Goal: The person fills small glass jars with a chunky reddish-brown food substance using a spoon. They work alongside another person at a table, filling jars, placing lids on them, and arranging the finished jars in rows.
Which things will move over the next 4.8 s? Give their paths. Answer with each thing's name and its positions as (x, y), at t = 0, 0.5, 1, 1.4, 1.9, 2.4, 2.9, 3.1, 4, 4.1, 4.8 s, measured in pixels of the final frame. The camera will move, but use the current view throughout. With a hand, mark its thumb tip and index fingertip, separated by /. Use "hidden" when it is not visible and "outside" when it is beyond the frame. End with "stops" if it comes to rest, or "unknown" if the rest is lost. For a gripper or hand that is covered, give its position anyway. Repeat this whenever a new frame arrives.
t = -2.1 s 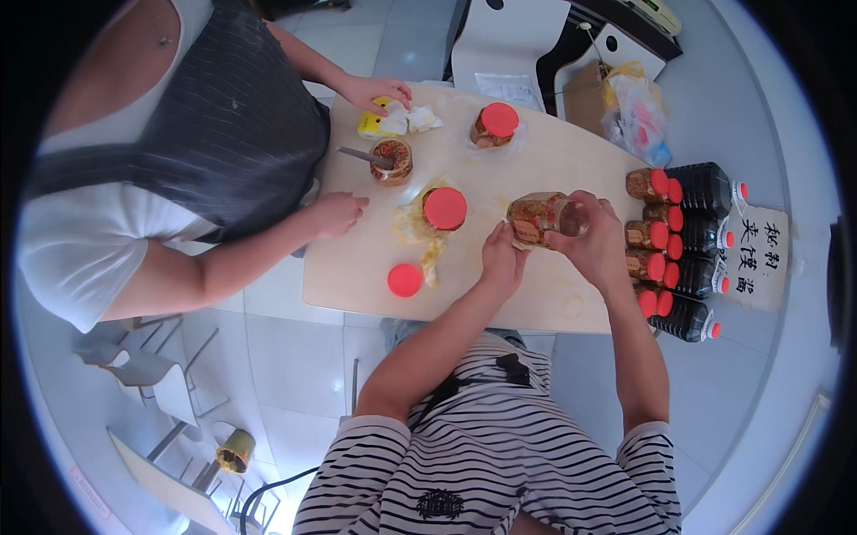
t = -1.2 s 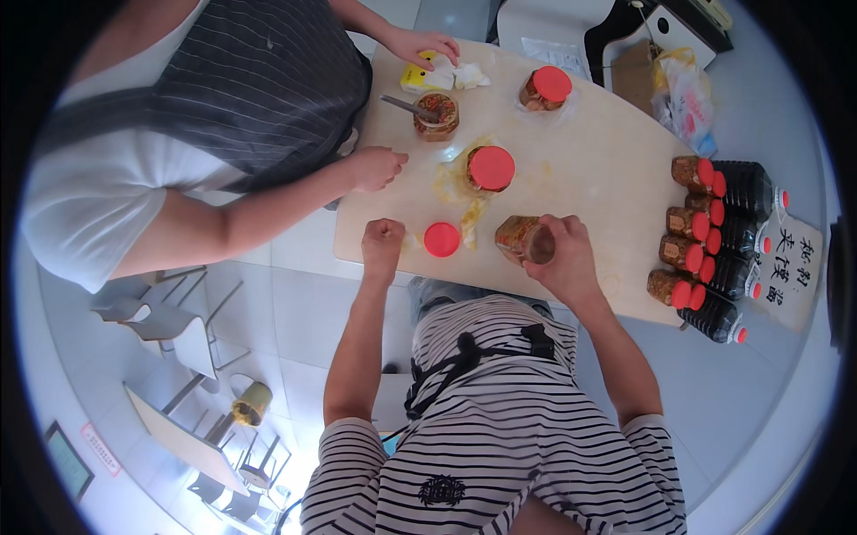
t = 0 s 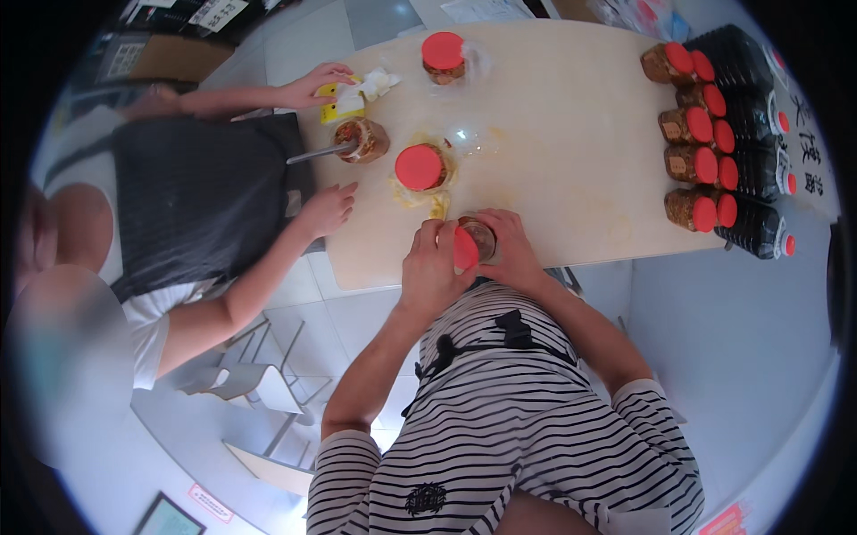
glass jar of chili sauce: (477, 238) (471, 246) (467, 244) (465, 248) (463, 247) (459, 248) (461, 246) (464, 241) (647, 92) (648, 93) (661, 84)
red jar lid: (462, 247) (476, 241) (477, 241) (474, 243) (469, 245) (467, 247) (463, 247) (465, 243) (665, 83) (665, 83) (676, 79)
left hand: (470, 267)/(454, 221) (474, 266)/(466, 223) (475, 272)/(474, 223) (461, 268)/(462, 229) (457, 272)/(456, 223) (451, 270)/(463, 224) (456, 274)/(448, 211) (436, 270)/(427, 221) (432, 293)/(430, 278) (433, 290)/(432, 276) (548, 189)/(550, 174)
right hand: (476, 263)/(478, 216) (464, 264)/(465, 222) (461, 268)/(463, 222) (456, 268)/(458, 224) (457, 267)/(455, 224) (458, 268)/(451, 223) (456, 266)/(449, 225) (461, 260)/(450, 220) (654, 95)/(675, 78) (652, 92)/(674, 76) (575, 211)/(570, 188)

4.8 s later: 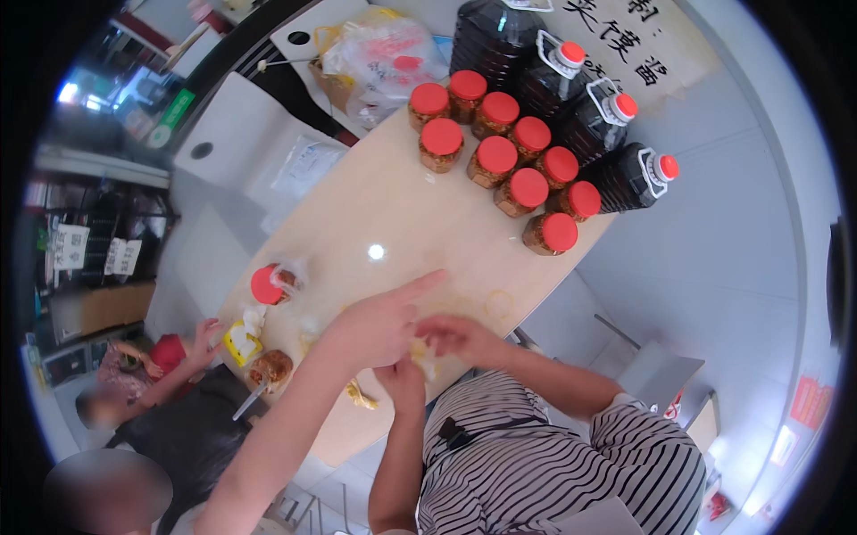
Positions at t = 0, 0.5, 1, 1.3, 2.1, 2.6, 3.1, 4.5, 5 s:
crumpled stained tissue: (420, 353) (541, 195) (509, 195) (531, 188) (533, 198) (424, 260) hidden hidden hidden
glass jar of chili sauce: (428, 111) (428, 111) (428, 111) (428, 111) (428, 111) (428, 111) (385, 145) (393, 236) (393, 232)
red jar lid: (428, 99) (428, 99) (428, 99) (428, 99) (428, 99) (428, 99) (382, 137) (389, 227) (390, 226)
left hand: (396, 345)/(393, 330) (502, 248)/(508, 225) (515, 234)/(517, 211) (514, 235)/(518, 209) (485, 242)/(481, 219) (439, 251)/(438, 244) (397, 320)/(400, 298) (398, 243)/(366, 218) (392, 247)/(376, 213)
right hand: (429, 344)/(413, 329) (543, 213)/(539, 190) (527, 208)/(515, 190) (541, 197)/(528, 185) (545, 212)/(531, 198) (442, 121)/(437, 100) (395, 151)/(373, 124) (385, 245)/(386, 207) (383, 251)/(388, 203)

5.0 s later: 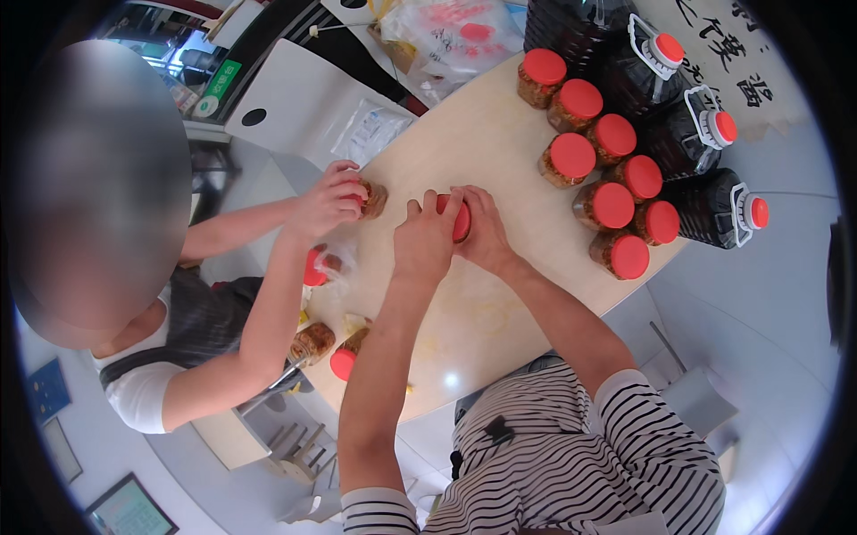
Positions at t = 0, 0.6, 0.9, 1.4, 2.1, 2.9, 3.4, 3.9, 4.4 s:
crumpled stained tissue: hidden (407, 262) (414, 274) (420, 293) hidden hidden hidden hidden hidden
red jar lid: (451, 218) (393, 213) (401, 237) (407, 257) (457, 286) (482, 275) stops
clear plastic inner lid: hidden (446, 218) (445, 216) (452, 205) (519, 240) (524, 249) stops
left hand: (452, 239)/(438, 201) (416, 216)/(399, 209) (405, 234)/(402, 225) (403, 259)/(409, 237) (481, 297)/(450, 266) (502, 301)/(468, 268) (474, 367)/(457, 345) (472, 369)/(458, 351) (463, 370)/(447, 352)
right hand: (443, 238)/(454, 189) (454, 250)/(460, 184) (455, 241)/(433, 186) (458, 225)/(445, 178) (540, 228)/(516, 228) (532, 250)/(541, 211) (456, 229)/(451, 174) (454, 231)/(445, 178) (450, 239)/(438, 184)

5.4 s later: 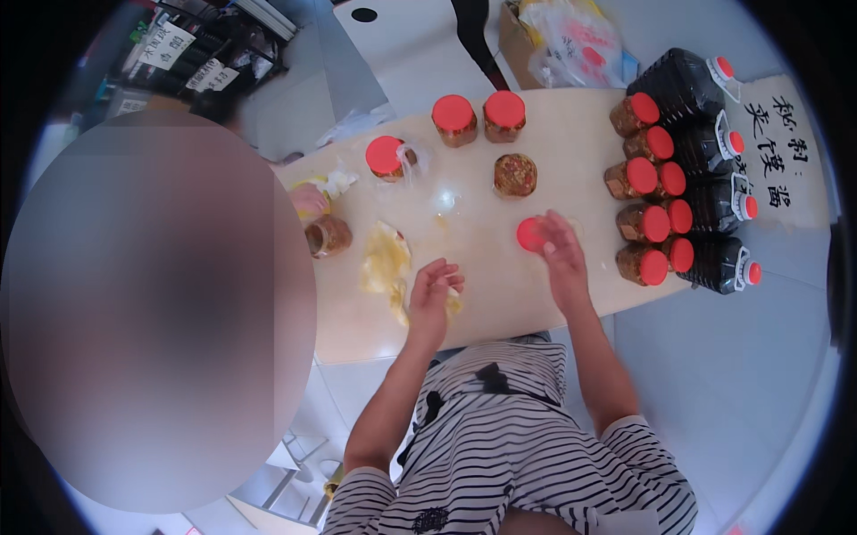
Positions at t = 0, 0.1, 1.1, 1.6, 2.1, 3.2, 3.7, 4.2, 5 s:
crumpled stained tissue: (453, 302) (455, 307) (460, 301) (453, 313) (457, 315) (461, 319) (465, 324) stops
left hand: (448, 282)/(449, 267) (441, 281)/(446, 265) (457, 303)/(455, 285) (456, 312)/(454, 298) (459, 313)/(457, 302) (459, 312)/(456, 304) (458, 313)/(454, 298) (460, 316)/(451, 286) (462, 314)/(464, 292)
right hand: (542, 244)/(555, 209) (543, 254)/(542, 223) (462, 308)/(465, 305) (458, 322)/(452, 295) (461, 322)/(455, 298) (455, 336)/(449, 299) (454, 337)/(448, 304) stops

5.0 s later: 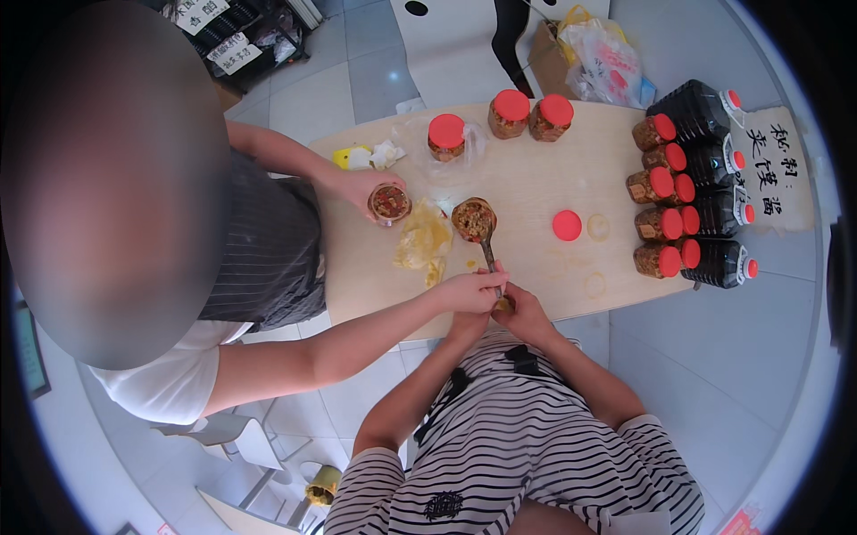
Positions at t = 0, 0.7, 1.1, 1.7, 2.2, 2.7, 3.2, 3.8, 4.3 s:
crumpled stained tissue: (502, 305) (499, 301) (500, 302) (496, 298) (493, 295) (498, 300) (505, 300) (501, 299) (478, 299)
left hand: (501, 290)/(503, 270) (496, 293)/(492, 286) (496, 293)/(492, 286) (494, 293)/(489, 283) (492, 291)/(488, 284) (497, 293)/(489, 283) (504, 293)/(485, 261) (501, 295)/(496, 288) (480, 290)/(479, 283)
right hand: (493, 311)/(488, 286) (494, 313)/(494, 282) (494, 313)/(493, 282) (491, 310)/(491, 279) (487, 307)/(489, 277) (490, 309)/(492, 279) (494, 310)/(496, 281) (497, 309)/(497, 282) (497, 281)/(497, 247)

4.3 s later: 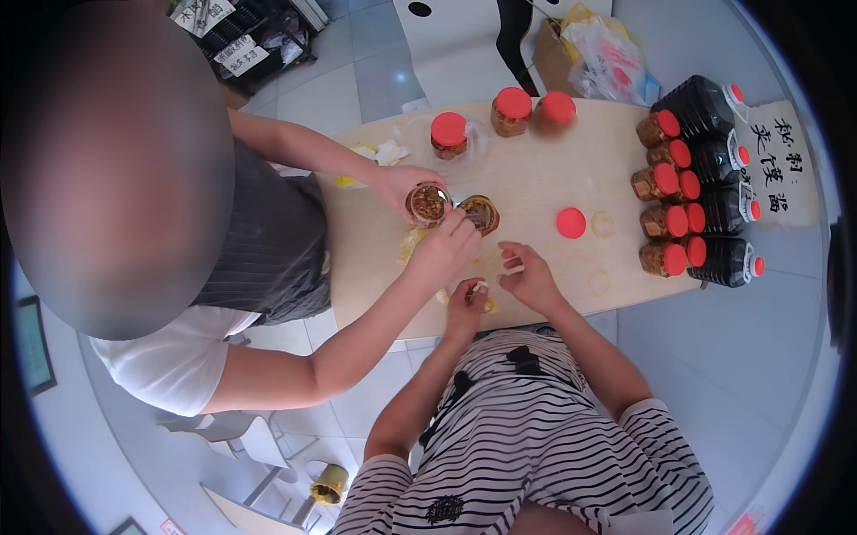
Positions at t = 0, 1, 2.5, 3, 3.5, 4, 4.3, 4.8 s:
crumpled stained tissue: (482, 297) (486, 304) (478, 305) (485, 297) (479, 296) (465, 304) (452, 307) (450, 317)
glass jar of chili sauce: (478, 215) (478, 215) (483, 209) (529, 182) (505, 200) (425, 232) stops
left hand: (483, 288)/(483, 281) (486, 296)/(484, 288) (479, 297)/(477, 291) (486, 289)/(485, 284) (479, 290)/(477, 284) (464, 297)/(461, 292) (449, 301)/(451, 295) (447, 298)/(450, 305)
right hand: (500, 279)/(500, 245) (488, 243)/(506, 200) (479, 226)/(492, 181) (521, 196)/(537, 157) (501, 215)/(510, 172) (426, 249)/(424, 207) (457, 249)/(456, 209) (593, 237)/(605, 204)

